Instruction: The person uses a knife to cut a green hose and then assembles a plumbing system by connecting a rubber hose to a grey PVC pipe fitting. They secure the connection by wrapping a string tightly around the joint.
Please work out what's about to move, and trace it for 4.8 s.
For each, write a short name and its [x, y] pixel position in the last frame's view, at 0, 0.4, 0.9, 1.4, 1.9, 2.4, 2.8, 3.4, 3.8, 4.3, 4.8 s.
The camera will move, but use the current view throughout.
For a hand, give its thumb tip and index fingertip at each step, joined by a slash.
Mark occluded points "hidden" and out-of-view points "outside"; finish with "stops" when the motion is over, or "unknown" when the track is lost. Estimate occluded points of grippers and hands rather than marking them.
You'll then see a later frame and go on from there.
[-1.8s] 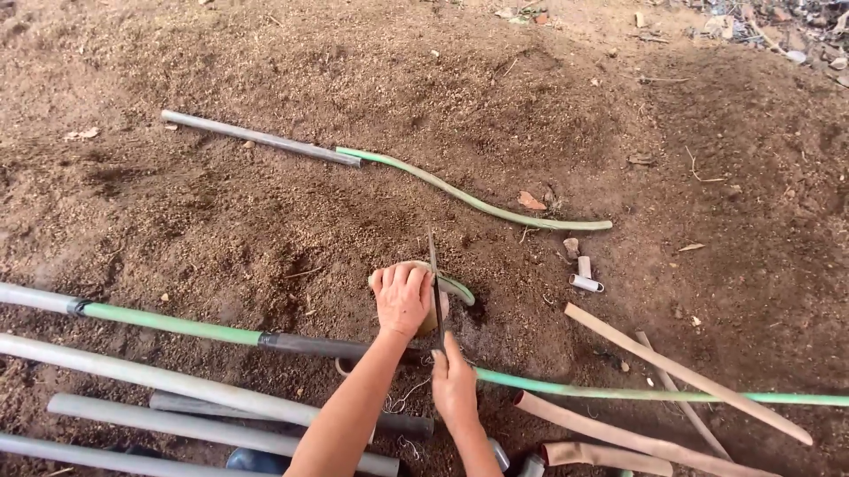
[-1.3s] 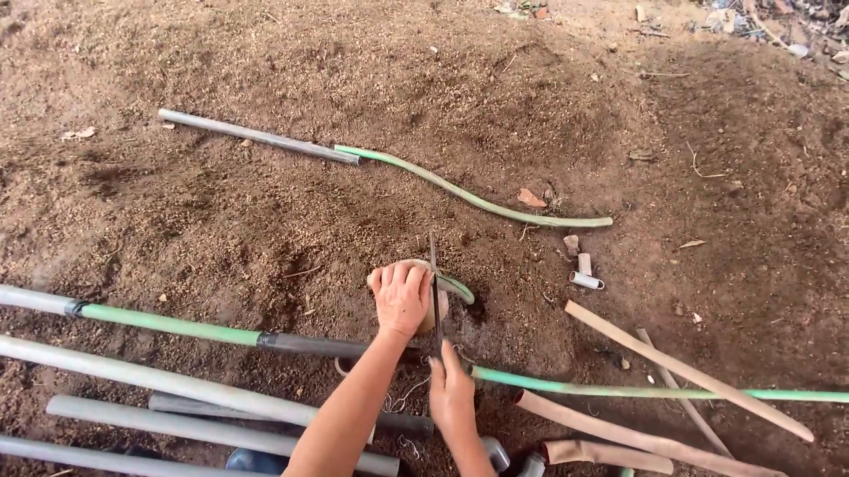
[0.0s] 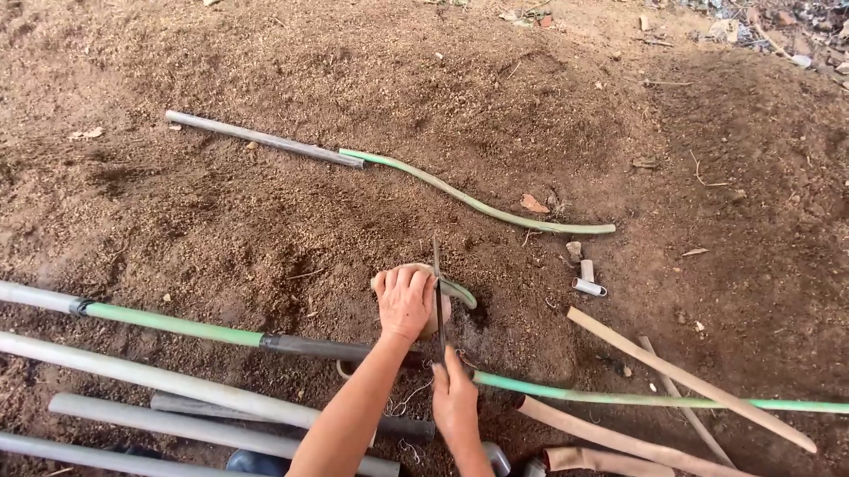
right hand: [436, 370]/[450, 345] [435, 363]/[451, 340] [436, 378]/[448, 354] [438, 388]/[450, 366] [440, 399]/[451, 374] [442, 389]/[453, 364] [439, 396]/[452, 369] [442, 355]/[454, 335] [439, 365]/[450, 338] [436, 382]/[447, 359] [451, 388]/[458, 357]

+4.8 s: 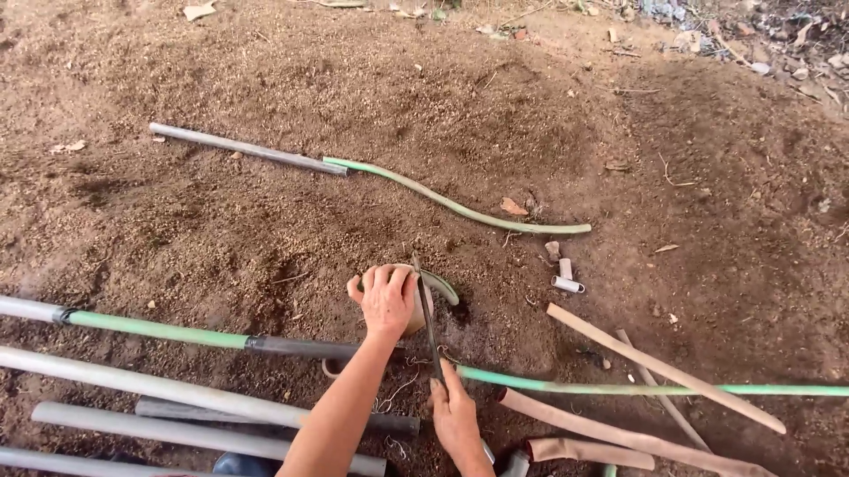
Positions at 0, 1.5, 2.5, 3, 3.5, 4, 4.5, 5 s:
hacksaw blade: [427, 322] [423, 316] [421, 299] [420, 301] [424, 316] [425, 306] [423, 305] [453, 310]
short green hose end piece: [444, 288] [443, 290] [443, 292] [441, 295] [442, 294] [444, 295] [423, 302] [413, 308]
left hand: [415, 276]/[408, 271] [415, 282]/[409, 273] [413, 282]/[407, 275] [412, 282]/[408, 276] [414, 283]/[409, 277] [418, 281]/[414, 274] [405, 287]/[402, 279] [407, 264]/[394, 260]
right hand: [435, 390]/[441, 358] [427, 393]/[437, 363] [428, 356]/[436, 334] [425, 366]/[433, 339] [427, 387]/[436, 363] [426, 374]/[436, 348] [430, 370]/[435, 340] [445, 401]/[452, 360]

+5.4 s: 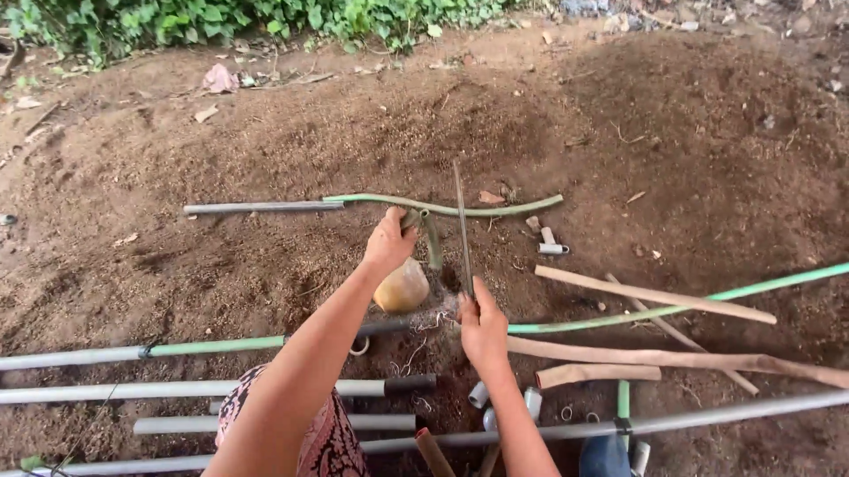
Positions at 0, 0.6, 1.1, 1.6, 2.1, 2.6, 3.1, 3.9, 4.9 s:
hacksaw blade: [464, 236] [410, 281] [409, 293] [412, 292] [414, 289] [413, 280] [411, 274] [430, 286] [426, 302]
short green hose piece: [410, 219] [384, 266] [390, 271] [394, 270] [400, 269] [404, 268] [411, 268] [403, 266] [415, 283]
short green hose end piece: [432, 242] [423, 260] [423, 262] [424, 261] [426, 264] [429, 265] [438, 265] [429, 230] [429, 230]
left hand: [413, 230]/[405, 219] [361, 287]/[361, 283] [386, 286]/[370, 272] [380, 280]/[374, 271] [387, 282]/[391, 267] [390, 278]/[394, 262] [409, 284]/[396, 265] [391, 279]/[391, 266] [421, 296]/[417, 277]
right hand: [466, 296]/[475, 277] [420, 341]/[423, 320] [429, 350]/[428, 327] [440, 359]/[438, 331] [441, 346]/[439, 324] [436, 328]/[430, 311] [436, 315]/[433, 298] [448, 335]/[444, 310] [600, 307]/[600, 295]

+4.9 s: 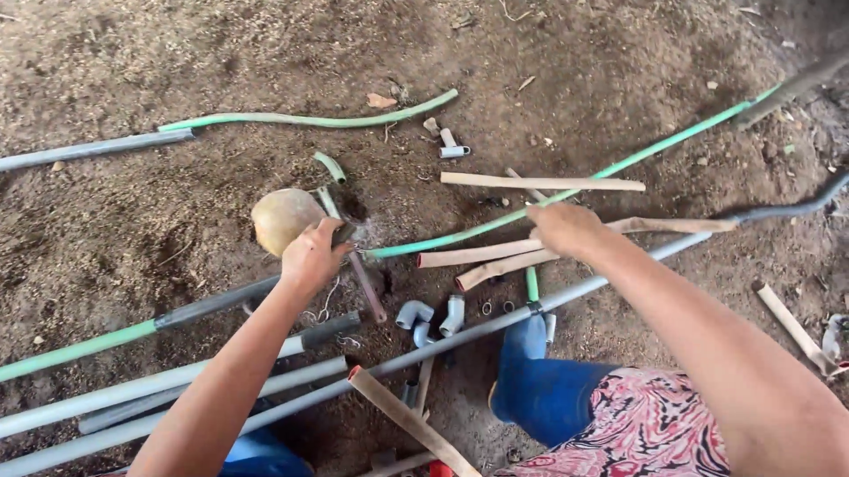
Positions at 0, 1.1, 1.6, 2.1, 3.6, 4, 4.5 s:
short green hose piece: [337, 236] [360, 219] stops
straight flat tan rubber hose: [543, 183] [543, 183] [554, 191] [513, 176] [435, 214] [422, 208] [409, 212]
right hand: [534, 233]/[532, 221] [517, 271]/[507, 269] [499, 236]/[496, 222] [475, 221]/[474, 223] [351, 290]/[361, 280] [352, 287]/[360, 282] [373, 273]/[383, 277]

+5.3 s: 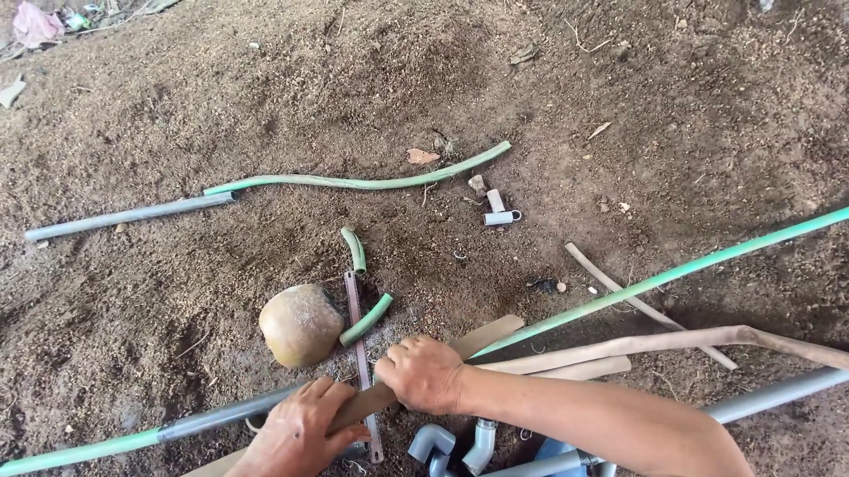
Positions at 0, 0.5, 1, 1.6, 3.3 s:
straight flat tan rubber hose: [332, 417] [269, 409] [257, 406] [236, 451] [302, 418]
left hand: [365, 433]/[349, 401] [341, 400]/[323, 380] [338, 393]/[322, 378] [354, 414]/[343, 392] [331, 430]/[327, 404]
right hand: [384, 371]/[397, 373] [396, 342]/[397, 346] [383, 346]/[399, 349] [369, 375]/[392, 369] [353, 389]/[359, 385]

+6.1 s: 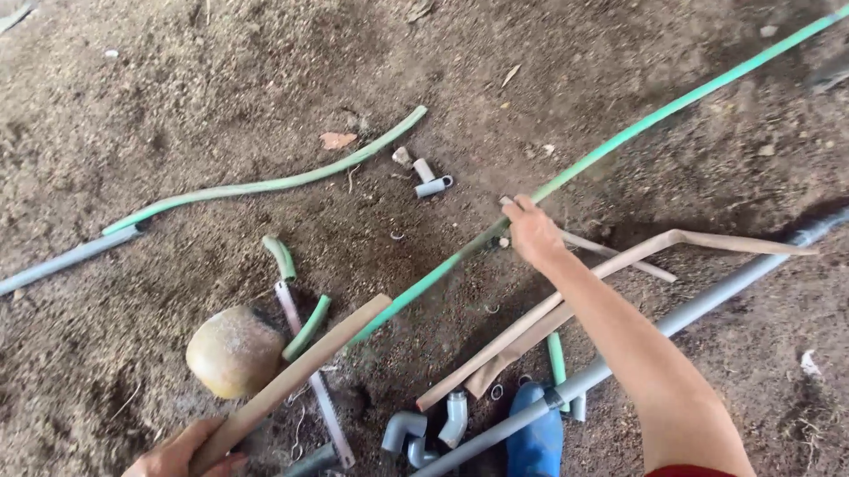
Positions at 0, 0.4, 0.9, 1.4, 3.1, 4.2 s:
straight flat tan rubber hose: [212, 450] [207, 450] [200, 459] [183, 469] outside hidden
long bent tan rubber hose: [606, 269] [606, 269] [600, 253] [600, 263] stops
small grey PVC tee fitting: [431, 183] [431, 183] [431, 183] [431, 183] [431, 183] [436, 165]
left hand: [238, 464]/[223, 423] [235, 460]/[216, 420] [239, 466]/[223, 428] [232, 463]/[217, 427] outside/[193, 467] unknown
right hand: [520, 222]/[506, 217] [548, 310]/[534, 299] [571, 299]/[560, 284] [472, 294]/[471, 291] [450, 248]/[458, 251] [444, 187]/[450, 179]

